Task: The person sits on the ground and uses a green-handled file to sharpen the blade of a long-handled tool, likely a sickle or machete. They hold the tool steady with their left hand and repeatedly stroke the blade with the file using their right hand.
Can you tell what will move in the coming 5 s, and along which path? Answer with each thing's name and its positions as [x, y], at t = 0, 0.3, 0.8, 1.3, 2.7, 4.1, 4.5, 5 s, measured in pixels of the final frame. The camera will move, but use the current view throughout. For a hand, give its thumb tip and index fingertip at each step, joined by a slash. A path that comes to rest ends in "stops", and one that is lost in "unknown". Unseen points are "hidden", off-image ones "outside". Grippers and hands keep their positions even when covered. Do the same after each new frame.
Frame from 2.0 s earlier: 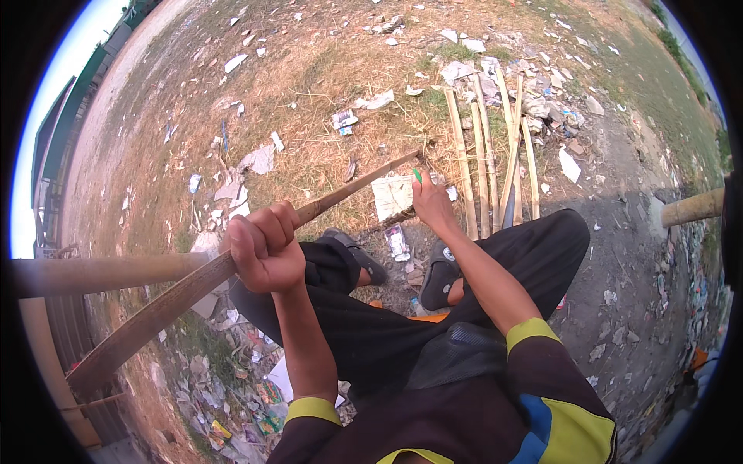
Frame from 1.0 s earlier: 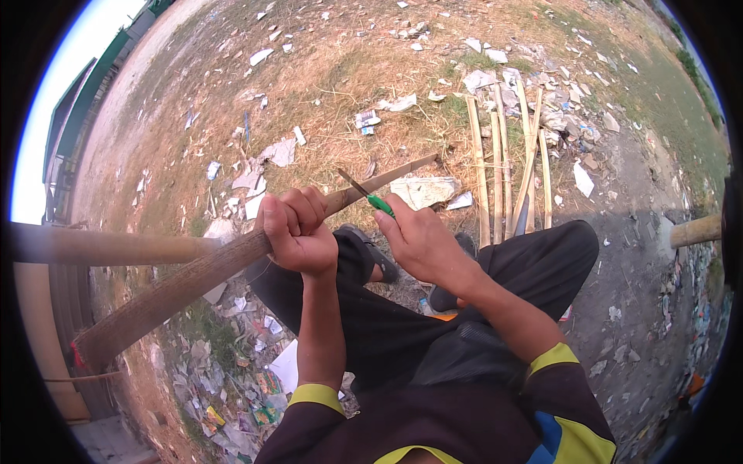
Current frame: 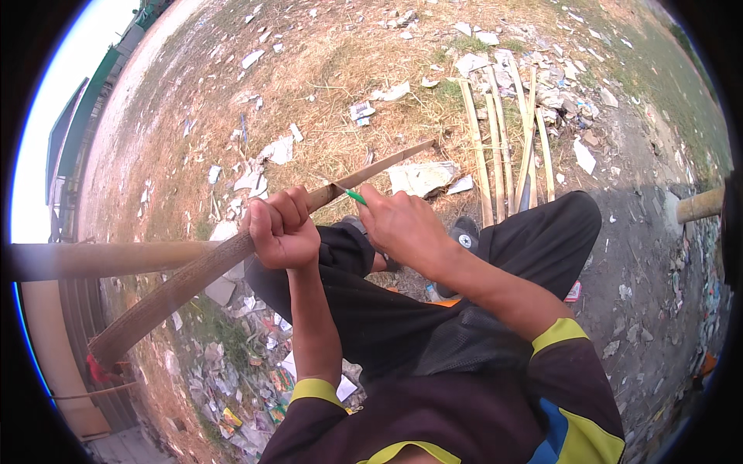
long brown bamboo strip: [318, 198] [350, 189] [356, 191] [358, 195] [330, 187] [313, 191] [312, 191] [316, 186]
small green-handled knife: [351, 194] [416, 197] [370, 190] [382, 201] [396, 168] [367, 179] [377, 180] [375, 171]
left hand: [248, 205]/[270, 231] [291, 196]/[303, 224] [311, 228]/[307, 239] [310, 229]/[305, 244] [266, 204]/[276, 233] [254, 193]/[271, 222] [247, 190]/[263, 218] [252, 187]/[264, 218]
right hand: [366, 207]/[375, 201] [424, 202]/[434, 203] [382, 198]/[389, 208] [395, 204]/[400, 215] [406, 173]/[413, 184] [376, 186]/[388, 199] [381, 179]/[387, 184] [384, 174]/[397, 188]

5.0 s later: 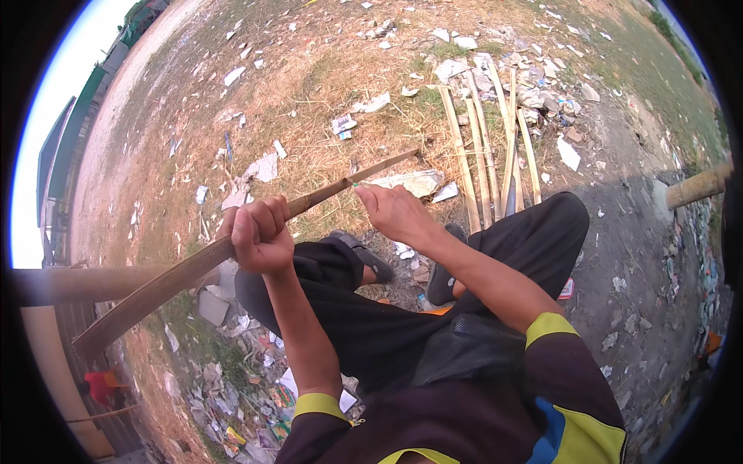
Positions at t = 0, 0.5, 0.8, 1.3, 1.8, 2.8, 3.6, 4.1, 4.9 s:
long brown bamboo strip: [298, 206] [295, 207] [296, 205] [301, 204] [312, 214] [315, 206] [304, 204] [292, 206] [292, 208]
small green-handled knife: [358, 186] [379, 177] [407, 177] [355, 191] [364, 202] [365, 195] [380, 183] [416, 169] [376, 168]
left hand: [236, 211]/[250, 240] [236, 216]/[245, 242] [239, 219]/[248, 242] [242, 213]/[254, 242] [271, 243]/[265, 253] [269, 230]/[261, 244] [249, 222]/[253, 243] [233, 215]/[241, 241] [228, 207]/[247, 236]
right hand: [367, 188]/[381, 202] [382, 176]/[395, 190] [409, 181]/[421, 193] [365, 194]/[377, 213] [370, 206]/[383, 221] [373, 194]/[386, 210] [388, 182]/[398, 194] [416, 171]/[430, 180] [376, 166]/[392, 185]

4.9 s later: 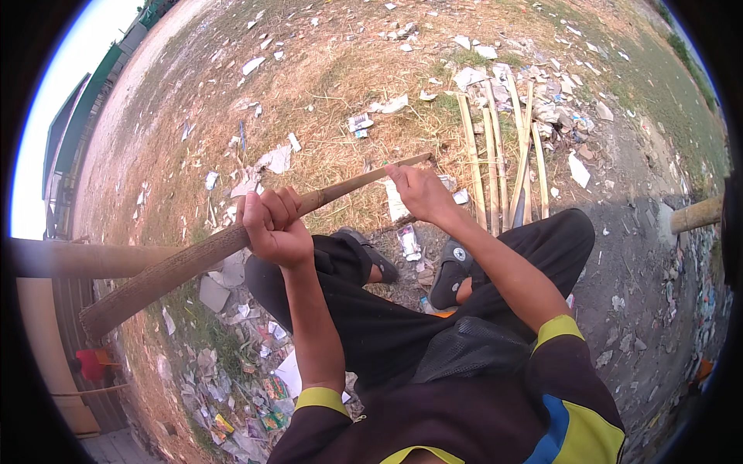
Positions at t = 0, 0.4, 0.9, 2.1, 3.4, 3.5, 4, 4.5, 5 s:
long brown bamboo strip: [310, 202] [318, 204] [310, 205] [325, 200] [313, 195] [322, 208] [339, 205] [342, 208] [329, 211]
small green-handled knife: [391, 169] [347, 202] [359, 197] [401, 179] [407, 177] [371, 192] [373, 214] [393, 188] [374, 201]
left hand: [246, 195]/[262, 226] [258, 199]/[267, 228] [259, 202]/[267, 230] [276, 203]/[271, 226] [260, 207]/[261, 229] [274, 228]/[278, 243] [275, 232]/[291, 248] [303, 229]/[299, 251] [274, 221]/[274, 244]
right hand: [391, 168]/[405, 188] [354, 209]/[362, 221] [358, 205]/[374, 217] [398, 180]/[410, 199] [409, 183]/[416, 203] [384, 195]/[393, 215] [383, 208]/[390, 229] [394, 193]/[403, 215] [378, 196]/[388, 216]

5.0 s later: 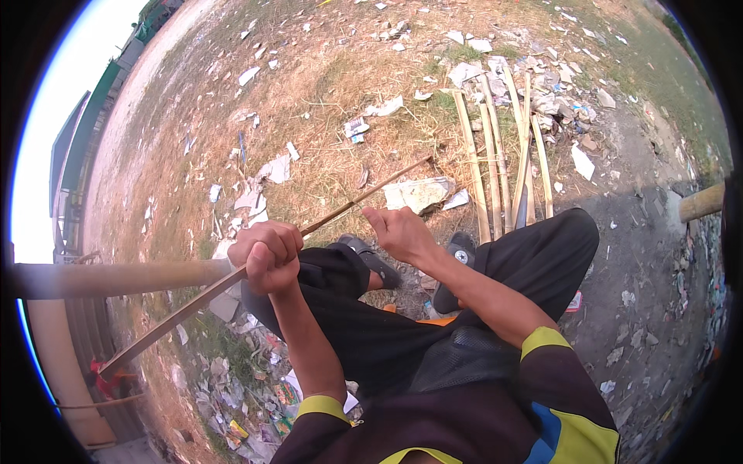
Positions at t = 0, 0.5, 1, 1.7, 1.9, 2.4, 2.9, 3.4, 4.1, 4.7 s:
long brown bamboo strip: [310, 230] [296, 216] [303, 225] [309, 231] [300, 231] [302, 220] [319, 221] [303, 222] stops
small green-handled knife: [365, 210] [364, 191] [371, 192] [407, 187] [450, 190] [333, 214] [356, 212] [367, 203] [384, 189] [418, 183]
left hand: [255, 244]/[260, 263] [244, 236]/[254, 260] [245, 234]/[252, 257] [262, 240]/[261, 259] [260, 243]/[261, 262] [233, 223]/[260, 250] [251, 229]/[274, 257] [237, 223]/[260, 251] [237, 221]/[258, 251] [242, 225]/[261, 254]
right hand: [367, 206]/[381, 224] [371, 204]/[388, 223] [372, 191]/[396, 204] [412, 186]/[426, 200] [452, 187]/[464, 197] [343, 214]/[362, 245] [368, 214]/[378, 234] [372, 206]/[383, 222] [385, 189]/[396, 212] [417, 183]/[429, 203]

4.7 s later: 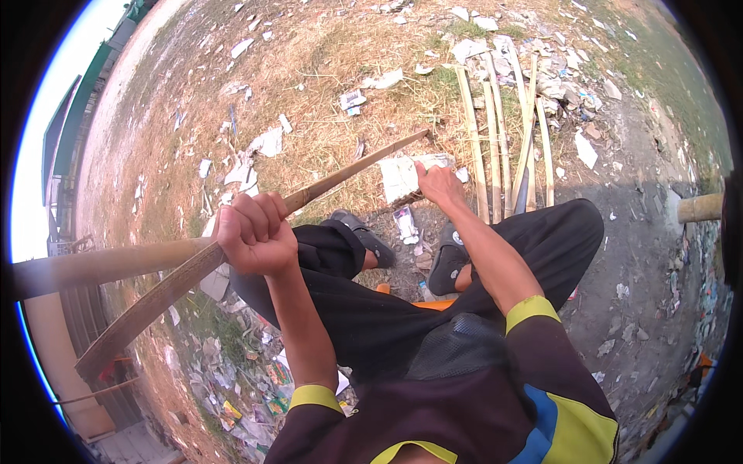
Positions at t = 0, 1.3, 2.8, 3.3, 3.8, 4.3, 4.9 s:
long brown bamboo strip: [296, 201] [297, 205] [307, 208] [308, 207] [277, 202] [278, 208] [287, 205]
small green-handled knife: [416, 162] [366, 194] [375, 186] [412, 158] [428, 163] [340, 187] [345, 184]
left hand: [225, 212]/[247, 243] [247, 229]/[251, 246] [261, 232]/[263, 249] [258, 230]/[262, 247] [212, 206]/[233, 231] [222, 207]/[244, 233] [239, 203]/[253, 232]
right hand: [415, 162]/[426, 184] [373, 196]/[383, 211] [382, 180]/[394, 200] [407, 163]/[419, 173] [428, 163]/[439, 176] [342, 192]/[360, 211] [345, 191]/[358, 207]

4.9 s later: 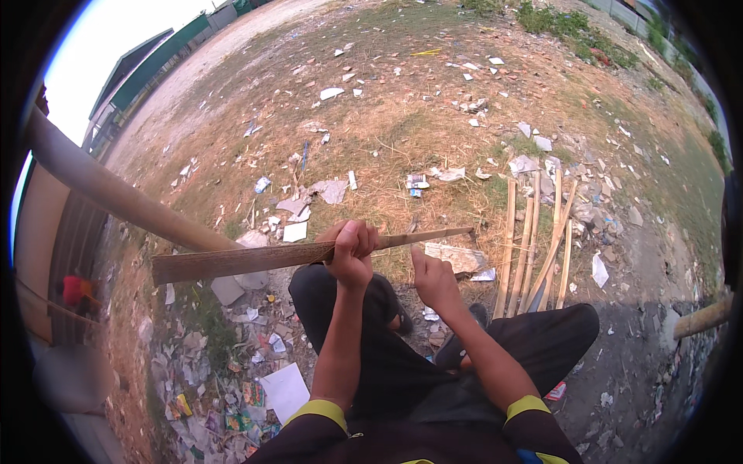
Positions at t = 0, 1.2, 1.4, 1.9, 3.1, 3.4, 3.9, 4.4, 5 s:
long brown bamboo strip: [384, 241] [394, 242] [397, 245] [392, 252] [408, 249] [401, 252] [410, 256] [409, 251] [395, 248]
small green-handled knife: [414, 246] [439, 244] [428, 244] [456, 249] [415, 258] [443, 265] [415, 262] [441, 251] [427, 250]
left hand: [349, 224]/[345, 251] [345, 231]/[344, 258] [347, 235]/[344, 261] [341, 234]/[336, 257] [371, 251]/[365, 274] [364, 255]/[358, 278] [376, 267]/[364, 278] [374, 262]/[360, 275] [355, 247]/[346, 264]
right hand: [415, 251]/[416, 268] [442, 249]/[443, 263] [435, 248]/[436, 265] [459, 245]/[466, 257] [418, 266]/[419, 286] [441, 265]/[443, 280] [424, 268]/[428, 283] [438, 260]/[441, 278] [437, 252]/[440, 266]

